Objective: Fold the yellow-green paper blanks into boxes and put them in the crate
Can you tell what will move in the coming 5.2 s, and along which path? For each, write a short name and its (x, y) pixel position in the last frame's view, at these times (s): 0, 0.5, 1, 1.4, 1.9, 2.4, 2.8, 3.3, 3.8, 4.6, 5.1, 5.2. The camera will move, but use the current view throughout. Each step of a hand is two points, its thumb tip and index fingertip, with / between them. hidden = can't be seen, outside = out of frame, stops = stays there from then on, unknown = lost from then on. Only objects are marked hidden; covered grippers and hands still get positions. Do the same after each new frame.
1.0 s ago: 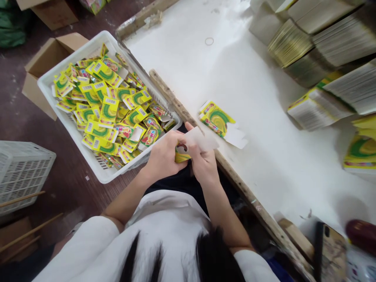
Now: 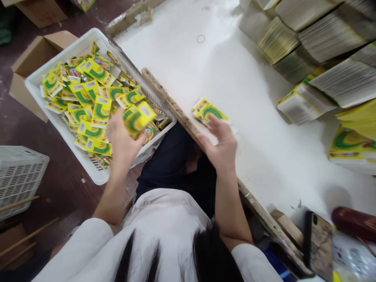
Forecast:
yellow-green paper box: (139, 118) (121, 109) stops
yellow-green paper box: (210, 114) (209, 115) (159, 138) (163, 132) (175, 135) (181, 153) (179, 153) (174, 147) (173, 142) (176, 145) (143, 118) (141, 118)
left hand: (150, 135)/(131, 111) (184, 158)/(175, 125) (171, 153)/(166, 133) (166, 135)/(167, 129) (165, 148)/(137, 114) (180, 160)/(183, 140) (184, 161)/(185, 140) (174, 155)/(171, 137) (173, 153)/(172, 134) (176, 156)/(173, 135) (141, 127)/(135, 119) (126, 121)/(104, 105)
right hand: (196, 135)/(205, 116) (202, 135)/(222, 124) (169, 156)/(177, 143) (175, 150)/(177, 143) (190, 143)/(186, 145) unknown

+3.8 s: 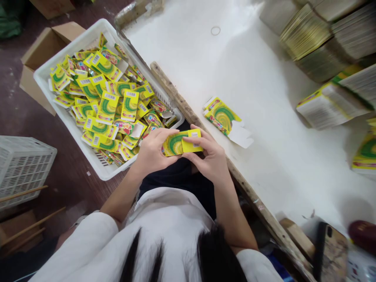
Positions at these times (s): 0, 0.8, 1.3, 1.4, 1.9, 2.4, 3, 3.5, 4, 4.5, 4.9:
yellow-green paper box: (182, 143) (185, 145) (150, 116) (148, 115) (137, 110) stops
yellow-green paper box: (224, 118) (224, 118) (224, 118) (222, 116) (220, 117) (169, 135) (178, 134) (190, 150) (192, 156) (187, 146) (185, 152)
left hand: (180, 153)/(180, 133) (184, 156)/(181, 134) (147, 124)/(142, 116) (132, 117)/(110, 100) (189, 153)/(185, 127) unknown
right hand: (183, 151)/(183, 139) (183, 158)/(190, 128) (217, 130)/(237, 110) (224, 129)/(232, 118) (214, 137)/(235, 128) (174, 157)/(183, 143) (187, 146)/(193, 147) (196, 156)/(212, 138) (195, 147)/(187, 128) (192, 150)/(182, 142) (191, 159)/(183, 153)

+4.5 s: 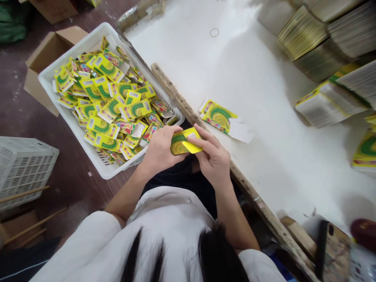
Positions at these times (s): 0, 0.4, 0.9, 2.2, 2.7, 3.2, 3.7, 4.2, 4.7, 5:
yellow-green paper box: (186, 142) (184, 147) (186, 145) (101, 109) stops
yellow-green paper box: (220, 118) (220, 118) (220, 118) (218, 117) (219, 115) (165, 138) (170, 136) (177, 134) (183, 132) (181, 134)
left hand: (184, 151)/(181, 132) (182, 155)/(183, 139) (183, 153)/(185, 137) (111, 116)/(64, 97) (167, 131)/(162, 118) (152, 129)/(171, 122) (150, 143)/(174, 124) (171, 130)/(152, 105) (189, 139)/(183, 118) (180, 138)/(176, 131)
right hand: (191, 147)/(182, 139) (191, 156)/(183, 150) (188, 154)/(181, 147) (220, 130)/(223, 122) (220, 129)/(234, 124) (170, 159)/(178, 148) (166, 157)/(175, 143) (181, 144)/(179, 145) (188, 141)/(185, 139) (188, 141)/(184, 139)

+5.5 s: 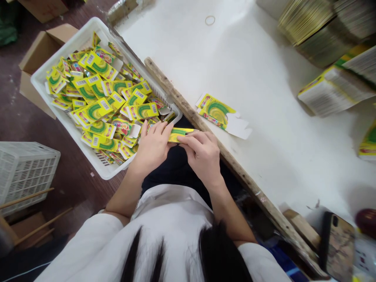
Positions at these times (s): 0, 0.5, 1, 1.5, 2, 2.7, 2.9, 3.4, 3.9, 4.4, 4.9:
yellow-green paper box: (181, 135) (182, 133) (183, 131) (182, 134) (188, 135) (178, 142) (186, 144) (184, 138) (186, 137) stops
left hand: (173, 140)/(175, 125) (172, 139)/(175, 125) (177, 137)/(178, 121) (180, 146)/(180, 125) (183, 148)/(178, 124) (185, 148)/(187, 129) (185, 149)/(181, 130) (178, 148)/(181, 129) (182, 148)/(185, 129) (183, 148)/(186, 128) (185, 148)/(188, 129)
right hand: (183, 140)/(178, 141) (183, 140)/(176, 141) (194, 137)/(191, 135) (188, 142)/(182, 143) (198, 143)/(217, 117) (174, 152)/(177, 122) (193, 143)/(182, 126) (188, 147)/(180, 137) (189, 148)/(183, 136) (190, 147)/(185, 139) (193, 143)/(187, 139)

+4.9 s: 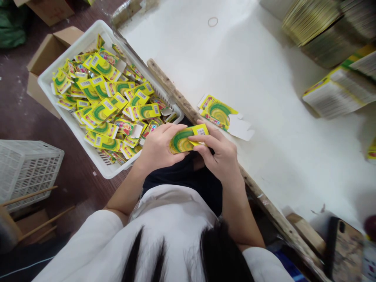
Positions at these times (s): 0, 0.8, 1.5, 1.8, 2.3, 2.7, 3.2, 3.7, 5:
yellow-green paper box: (189, 138) (190, 139) (189, 138) (188, 139) (193, 138) (188, 134) (102, 111) stops
yellow-green paper box: (220, 114) (220, 114) (220, 114) (220, 114) (220, 114) (220, 114) (217, 112) (162, 128) (200, 144)
left hand: (186, 149)/(189, 130) (186, 149)/(189, 130) (187, 148)/(189, 129) (184, 149)/(188, 130) (187, 149)/(189, 127) (184, 145)/(184, 125) (167, 123)/(160, 111) (151, 118)/(175, 114) (192, 156)/(205, 128)
right hand: (194, 144)/(188, 139) (195, 143)/(189, 141) (192, 145)/(186, 139) (188, 149)/(187, 142) (195, 148)/(204, 115) (188, 145)/(204, 111) (220, 128)/(223, 120) (169, 157)/(179, 147) unknown

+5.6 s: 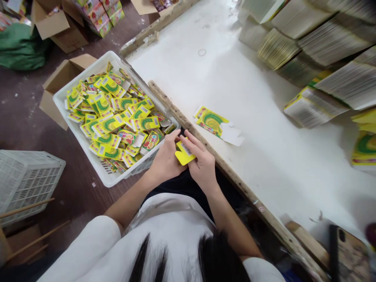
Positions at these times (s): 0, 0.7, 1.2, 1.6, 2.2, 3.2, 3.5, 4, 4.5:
yellow-green paper box: (185, 152) (179, 150) (107, 99) (102, 102) stops
yellow-green paper box: (213, 123) (213, 123) (213, 123) (207, 122) (240, 107) (190, 137) (182, 146) (191, 153) (179, 157)
left hand: (184, 159)/(184, 135) (176, 159)/(178, 142) (142, 129)/(108, 105) (188, 156)/(187, 141) (198, 163)/(197, 145) (166, 144)/(154, 119) (186, 159)/(183, 136) (188, 161)/(190, 144) (183, 166)/(180, 137)
right hand: (188, 151)/(180, 134) (181, 160)/(178, 151) (216, 132)/(220, 120) (217, 135)/(216, 124) (221, 127)/(234, 122) (202, 144)/(195, 143) (192, 152)/(200, 133) (187, 146)/(182, 132) (181, 165)/(172, 159)

